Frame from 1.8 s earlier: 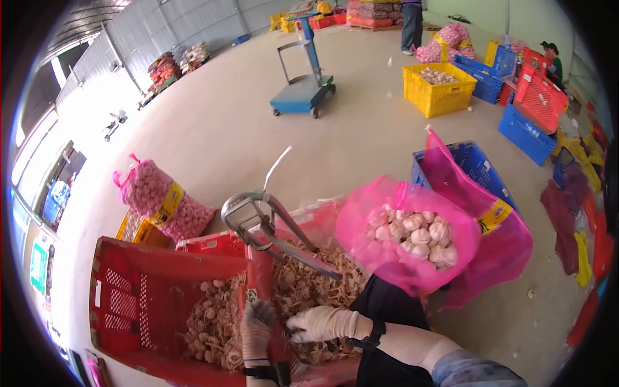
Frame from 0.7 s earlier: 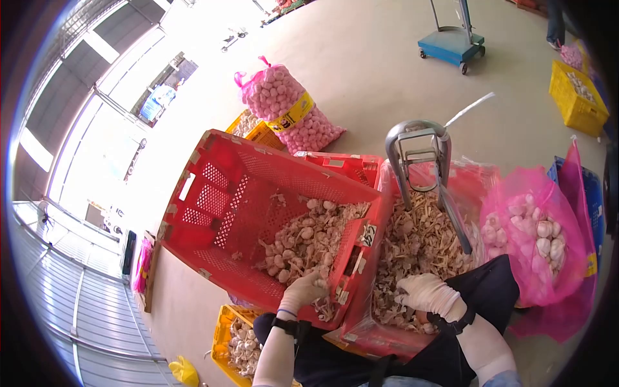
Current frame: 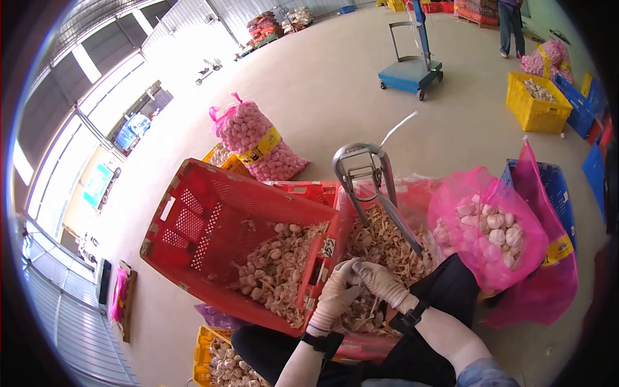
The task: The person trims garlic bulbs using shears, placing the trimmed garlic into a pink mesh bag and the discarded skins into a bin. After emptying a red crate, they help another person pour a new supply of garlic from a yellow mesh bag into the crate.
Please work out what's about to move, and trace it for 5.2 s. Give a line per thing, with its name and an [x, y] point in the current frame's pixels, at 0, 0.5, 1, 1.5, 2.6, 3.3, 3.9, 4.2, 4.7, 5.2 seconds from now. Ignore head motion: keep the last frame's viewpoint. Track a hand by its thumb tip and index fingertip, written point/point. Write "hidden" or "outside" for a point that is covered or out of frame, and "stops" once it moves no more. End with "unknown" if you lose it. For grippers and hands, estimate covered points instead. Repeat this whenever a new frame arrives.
garlic bulb: [354, 276] [338, 271] [202, 317] hidden hidden hidden hidden hidden hidden hidden
garlic bulb: hidden hidden hidden hidden [351, 271] [351, 270] [346, 261] [341, 238] [353, 214] [355, 212]
left hand: [365, 285]/[353, 256] [322, 266]/[341, 265] [199, 319]/[208, 309] [286, 283]/[281, 281] [337, 259]/[357, 258] [350, 266]/[343, 262] [352, 261]/[348, 250] [345, 238]/[341, 225] [365, 217]/[349, 203] [362, 209]/[359, 207]
right hand: [355, 267]/[350, 271] [363, 290]/[368, 288] [366, 291]/[374, 287] [363, 297]/[368, 291] [349, 278]/[347, 260] [356, 274]/[354, 260] [369, 261]/[364, 251] [406, 213]/[406, 205] [397, 220]/[393, 234] [393, 224]/[397, 224]

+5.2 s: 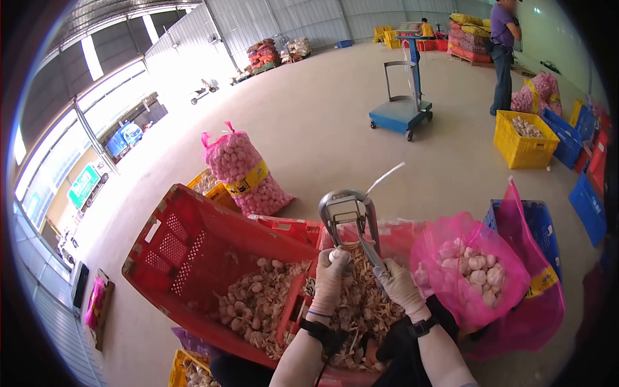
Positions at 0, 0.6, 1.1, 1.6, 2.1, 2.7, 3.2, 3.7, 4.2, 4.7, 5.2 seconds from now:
garlic bulb: [339, 256] [329, 286] [354, 301] [343, 301] [334, 309] [347, 304] [356, 303] [482, 265] hidden hidden hidden
garlic bulb: hidden hidden hidden hidden hidden hidden hidden hidden hidden [272, 302] [340, 316]
left hand: [345, 254]/[343, 251] [316, 274]/[324, 276] [317, 282]/[326, 288] [339, 299]/[344, 290] [316, 291]/[329, 299] [353, 309]/[345, 293] [340, 304]/[345, 305] [293, 296]/[299, 300] [262, 323]/[255, 323] [266, 294]/[275, 307] [335, 308]/[349, 313]
right hand: [375, 268]/[378, 268] [401, 268]/[373, 274] [357, 291]/[344, 290] [346, 295]/[348, 285] [327, 318]/[329, 296] [354, 295]/[339, 293] [345, 308]/[349, 294] [489, 256]/[483, 258] [349, 348]/[353, 343] [337, 332]/[341, 325] [335, 331]/[339, 303]

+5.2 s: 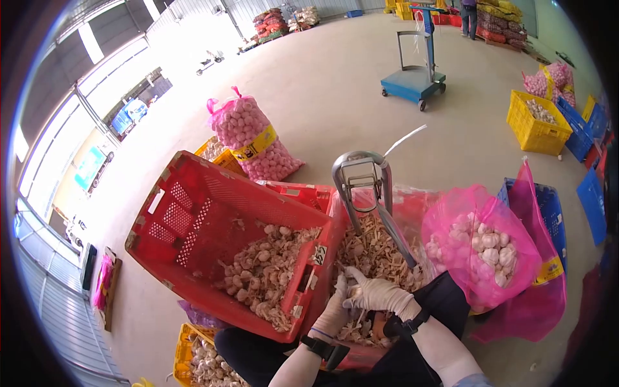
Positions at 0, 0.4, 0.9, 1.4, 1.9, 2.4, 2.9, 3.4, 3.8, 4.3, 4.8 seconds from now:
garlic bulb: [351, 288] [354, 275] [352, 241] [360, 222] [360, 222] [350, 238] [351, 261] [350, 232] [354, 232] [358, 218] [348, 263]
left hand: [346, 279]/[360, 285] [351, 268]/[362, 272] [362, 246]/[361, 239] [371, 227]/[368, 220] [370, 220]/[367, 226] [341, 230]/[355, 231] [352, 257]/[356, 251] [345, 222]/[352, 224] [348, 220]/[358, 234] [358, 215]/[360, 209] [334, 243]/[344, 248]
right hand: [346, 305]/[351, 274] [353, 281]/[353, 268] [386, 231]/[391, 223] [387, 228]/[386, 238] [389, 227]/[386, 242] [383, 241]/[394, 227] [373, 258]/[373, 252] [395, 230]/[388, 245] [400, 227]/[390, 246] [391, 237]/[388, 245] [363, 264]/[372, 242]

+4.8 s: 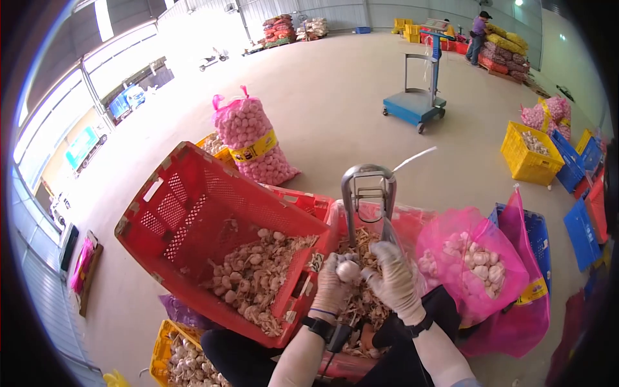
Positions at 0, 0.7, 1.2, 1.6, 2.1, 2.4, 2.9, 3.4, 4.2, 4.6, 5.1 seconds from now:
garlic bulb: hidden hidden [271, 283] [346, 305] [353, 299] [340, 297] [350, 295] [247, 318] hidden hidden hidden
left hand: [337, 251]/[345, 256] [273, 279]/[269, 274] [278, 286]/[279, 286] [337, 308]/[343, 305] [362, 305]/[353, 283] [331, 286]/[341, 296] [354, 296]/[344, 282] [256, 316]/[258, 316] [279, 281]/[279, 278] [274, 286]/[271, 287] [341, 294]/[345, 293]
right hand: [368, 271]/[378, 250] [492, 271]/[478, 243] [349, 314]/[348, 306] [341, 305]/[342, 285] [361, 284]/[352, 284] [339, 309]/[339, 286] [341, 303]/[343, 291] [352, 318]/[354, 307] [348, 322]/[350, 313] [343, 324]/[345, 313] [341, 306]/[340, 290]

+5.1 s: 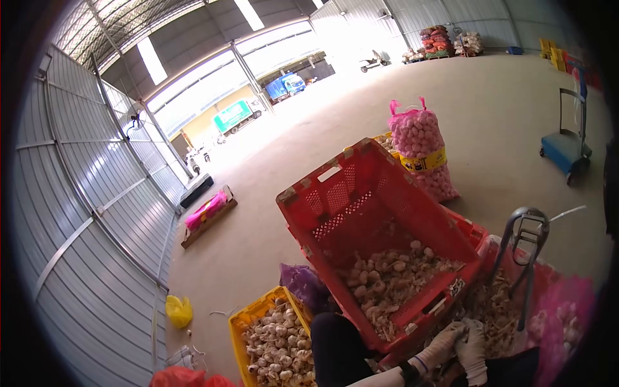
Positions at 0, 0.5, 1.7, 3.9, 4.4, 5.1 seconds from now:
garlic bulb: [461, 331] [470, 336] [468, 328] [508, 294] [500, 304] [490, 317]
left hand: [465, 324]/[467, 324] [475, 336]/[475, 326] [466, 320]/[471, 328] [499, 278]/[508, 286] [492, 289]/[500, 301] [491, 313]/[497, 315]
right hand: [459, 335]/[467, 320] [481, 321]/[481, 327] [477, 325]/[477, 324] [527, 302]/[532, 294] [524, 312]/[525, 310] [500, 311]/[501, 311]

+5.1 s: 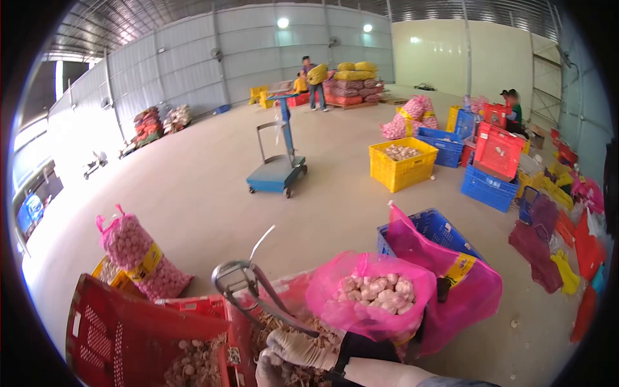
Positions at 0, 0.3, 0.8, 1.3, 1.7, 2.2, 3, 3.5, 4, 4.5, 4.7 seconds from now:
garlic bulb: [272, 356] [262, 354] [256, 345] [244, 323] [245, 319] [243, 317] [288, 336] hidden hidden hidden hidden
left hand: [268, 354]/[277, 349] [268, 355]/[259, 345] [263, 343]/[258, 335] [254, 324]/[237, 315] [251, 318]/[237, 312] [245, 312]/[247, 311] [278, 348]/[288, 352] [241, 354]/[247, 359] [178, 376]/[179, 375] [193, 363]/[185, 361] [197, 373]/[189, 368]
right hand: [273, 347]/[274, 346] [280, 331]/[282, 336] [283, 305]/[283, 303] [277, 322]/[283, 326] [280, 320]/[283, 327] [279, 323]/[284, 327] [288, 323]/[279, 330] outside/[292, 382] [289, 386]/[290, 379] stops

